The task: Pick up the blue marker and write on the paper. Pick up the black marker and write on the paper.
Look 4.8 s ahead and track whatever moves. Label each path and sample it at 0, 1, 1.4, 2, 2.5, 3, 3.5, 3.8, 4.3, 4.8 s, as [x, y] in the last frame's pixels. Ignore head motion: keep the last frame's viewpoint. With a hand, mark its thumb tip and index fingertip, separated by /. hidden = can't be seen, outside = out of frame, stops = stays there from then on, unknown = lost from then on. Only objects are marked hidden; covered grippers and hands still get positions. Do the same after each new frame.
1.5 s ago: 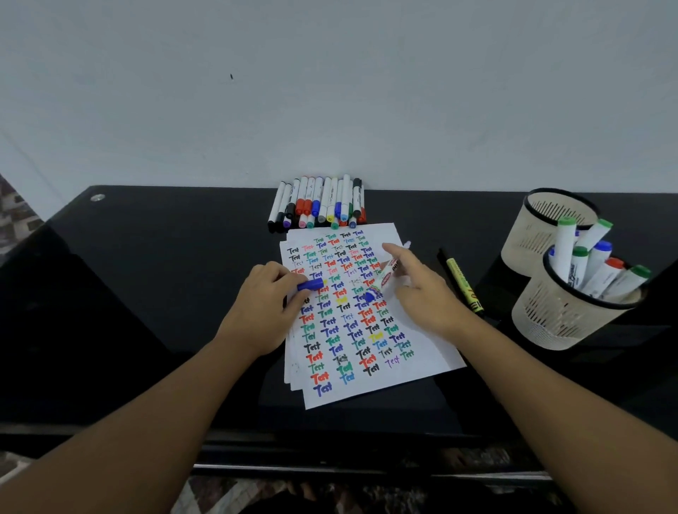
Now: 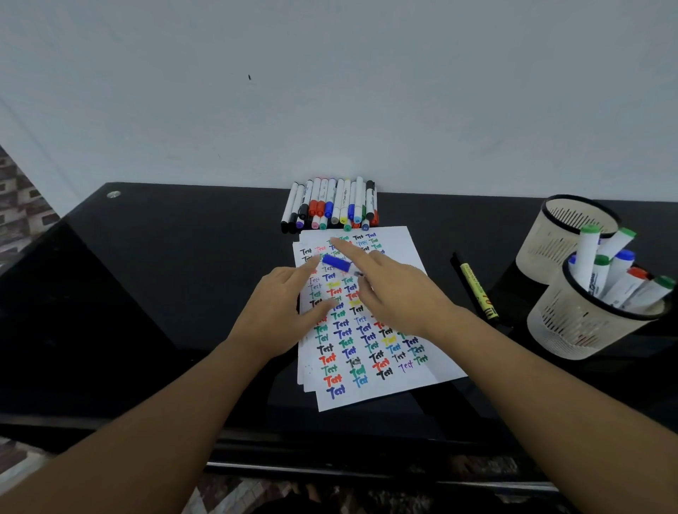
blue marker: [354, 270] [380, 268] [412, 267] [569, 232] [647, 241] [629, 265] [612, 288] stops
black marker: [370, 202] [370, 202] [370, 202] [370, 202] [370, 202] [370, 202] [370, 202] [370, 202] [371, 198] [384, 195]
blue marker cap: [337, 263] [366, 254] [444, 249] [528, 277] hidden hidden hidden hidden hidden hidden
left hand: [334, 299]/[316, 252] [339, 308]/[321, 276] [357, 328]/[342, 272] [358, 337]/[343, 283] [355, 337]/[340, 283] [358, 337]/[339, 283] [348, 313]/[332, 269] [348, 310]/[335, 267] stops
right hand: [355, 274]/[335, 232] [378, 268]/[356, 228] [403, 287]/[399, 256] [544, 239]/[562, 247] [615, 262]/[636, 269] [584, 237]/[613, 219] [408, 252]/[402, 241] [388, 226]/[379, 214] [372, 214]/[365, 207] [393, 196]/[393, 195]

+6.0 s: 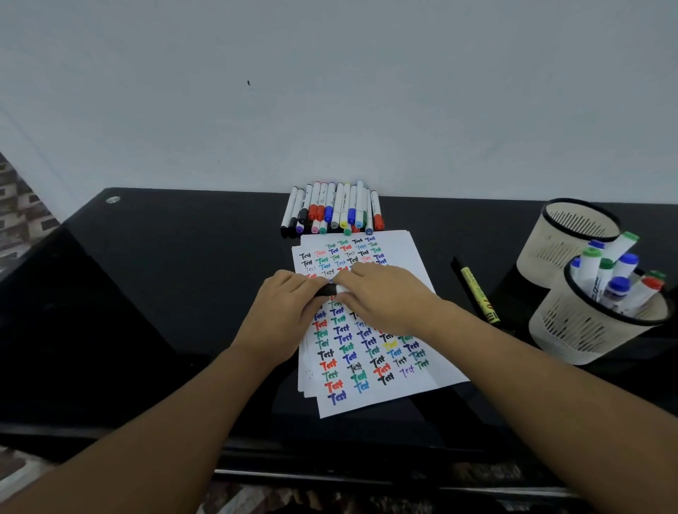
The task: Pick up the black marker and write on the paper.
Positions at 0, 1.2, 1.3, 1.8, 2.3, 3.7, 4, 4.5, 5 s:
black marker: [343, 289] [442, 272] [444, 273] [437, 283] stops
left hand: [321, 298]/[323, 280] [346, 322]/[351, 292] [349, 326]/[351, 291] [350, 326]/[349, 288] stops
right hand: [337, 290]/[338, 282] [418, 263]/[407, 262] [419, 267]/[407, 273] [409, 284]/[411, 289] [409, 283]/[409, 299] [411, 283]/[413, 305] [413, 282]/[414, 302] stops

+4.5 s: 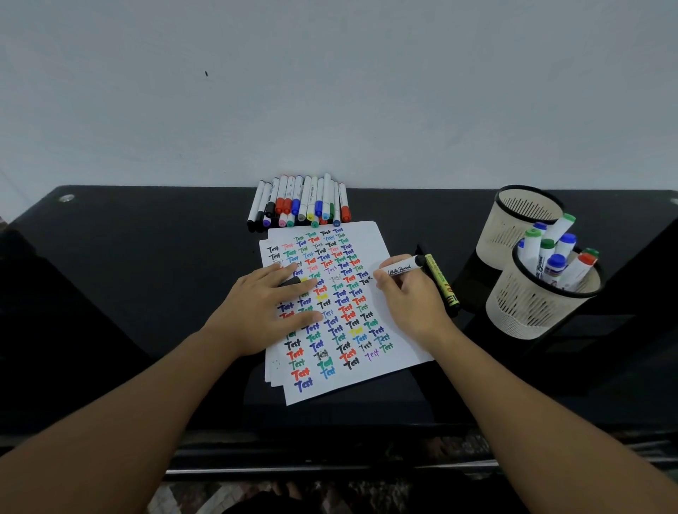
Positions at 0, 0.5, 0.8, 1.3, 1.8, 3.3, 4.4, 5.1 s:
black marker: [399, 267] [400, 268] [401, 271] [385, 274] [378, 263] [362, 277] [465, 254] [556, 233]
black marker cap: [289, 282] [289, 282] [288, 285] [291, 284] [297, 282] [345, 266] [442, 286] hidden
left hand: [316, 314]/[314, 278] [317, 312]/[313, 279] [309, 301]/[297, 246] [290, 288]/[291, 272] [294, 288]/[297, 271] [323, 306]/[303, 273] [326, 339]/[307, 286] [327, 339]/[307, 286]
right hand: [380, 269]/[381, 289] [380, 270]/[382, 289] [386, 266]/[380, 260] [389, 270]/[375, 244] [371, 268]/[368, 256] [355, 281]/[332, 245] [452, 262]/[465, 257] [550, 247]/[572, 257]

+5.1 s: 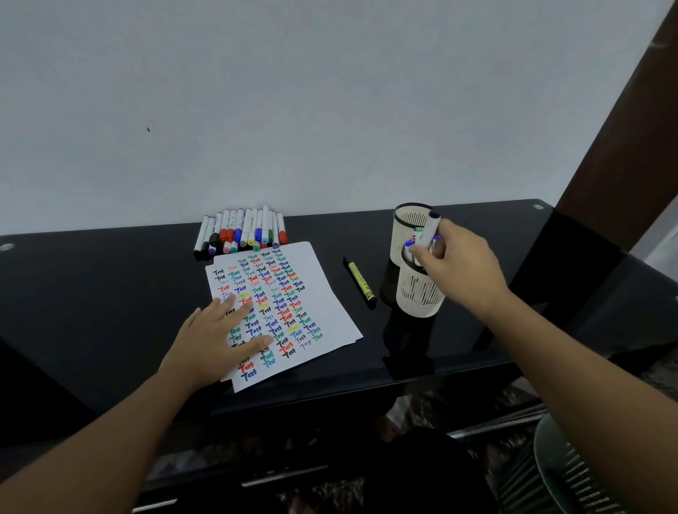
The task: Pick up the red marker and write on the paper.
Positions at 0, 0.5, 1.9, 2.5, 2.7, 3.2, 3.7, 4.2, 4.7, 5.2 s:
black marker: [427, 234] [407, 236] [407, 245] stops
red marker: [282, 228] [282, 228] [282, 226] [286, 224] [293, 212] [263, 283] [262, 289] [255, 295] [268, 283] [311, 280]
red marker cap: [283, 238] [283, 238] [288, 237] [274, 255] [269, 262] [253, 282] [250, 291] [241, 297] [237, 296] [235, 294]
left hand: [267, 338]/[249, 299] [266, 336]/[249, 299] [251, 308]/[243, 281] [251, 309]/[243, 281] [251, 308]/[242, 280] [246, 304]/[232, 275] [239, 305]/[235, 280] [237, 304]/[237, 292] [236, 304]/[233, 296] [256, 313]/[262, 282]
right hand: [416, 243]/[431, 248] [399, 231]/[404, 220] [288, 244]/[287, 236] [292, 221]/[294, 219] [288, 212]/[290, 202] [251, 283]/[239, 265] [255, 291]/[258, 290] [246, 295]/[247, 295] [263, 285]/[251, 265] [305, 288]/[306, 272]

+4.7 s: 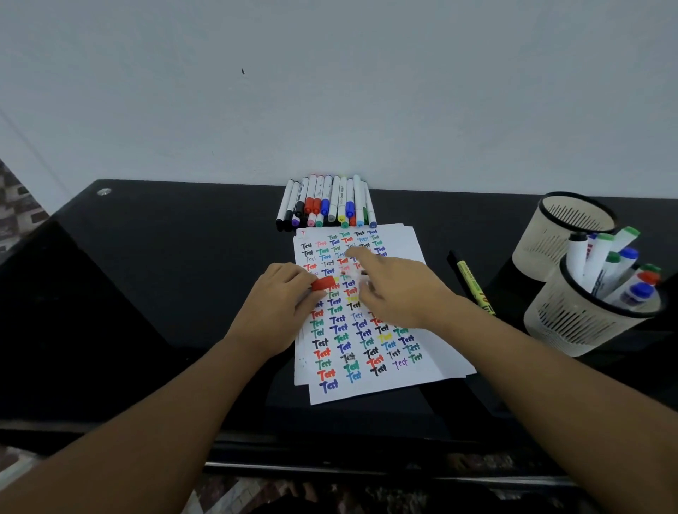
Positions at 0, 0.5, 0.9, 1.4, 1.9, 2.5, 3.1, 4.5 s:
red marker: [362, 274] [418, 280] [442, 282] [443, 282] [439, 283] [440, 283] [443, 283] [447, 281]
left hand: [321, 294]/[317, 282] [345, 310]/[355, 272] [350, 316]/[349, 278] stops
right hand: [356, 277]/[343, 249] [407, 288]/[412, 270] [416, 278]/[413, 279] [418, 278]/[415, 289] [415, 280]/[412, 294] [416, 282]/[417, 300] [418, 281]/[416, 297] [422, 280]/[421, 296]

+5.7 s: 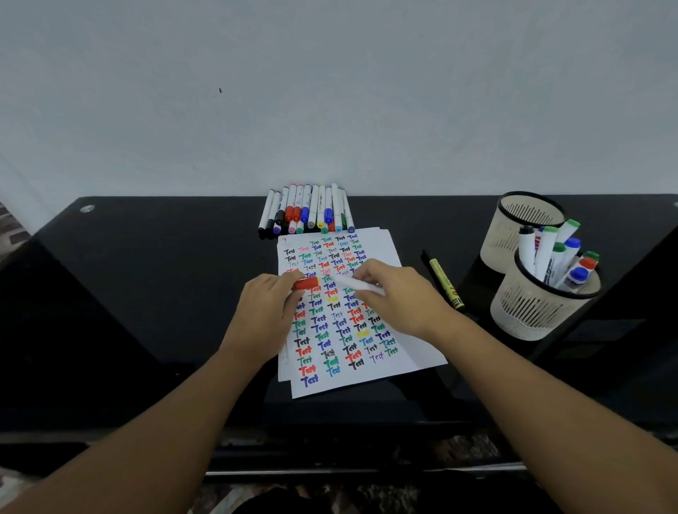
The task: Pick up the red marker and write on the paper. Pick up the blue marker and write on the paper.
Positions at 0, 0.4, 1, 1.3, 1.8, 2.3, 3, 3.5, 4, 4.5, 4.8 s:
red marker: [362, 285] [353, 284] [343, 276] [353, 275] [376, 285] [422, 256] [558, 220] [521, 244] [527, 252] [532, 259] [532, 259]
red marker cap: [305, 284] [310, 285] [324, 266] [339, 265] [369, 250] [403, 278] [539, 265] hidden hidden hidden hidden
left hand: [299, 290]/[298, 271] [301, 295]/[302, 275] [323, 303]/[301, 257] [326, 310]/[308, 281] [329, 312]/[312, 266] [334, 336]/[317, 285] [332, 336]/[316, 287] [332, 335]/[316, 287] [333, 335]/[316, 287] [322, 307]/[306, 269] [321, 305]/[306, 269]
right hand: [358, 289]/[356, 276] [352, 287]/[342, 276] [339, 278]/[321, 238] [351, 280]/[326, 245] [371, 276]/[347, 265] [406, 256]/[403, 259] [553, 228]/[572, 236] [531, 240]/[546, 244] [494, 231]/[500, 224] [366, 251]/[361, 243] [355, 239]/[348, 226]

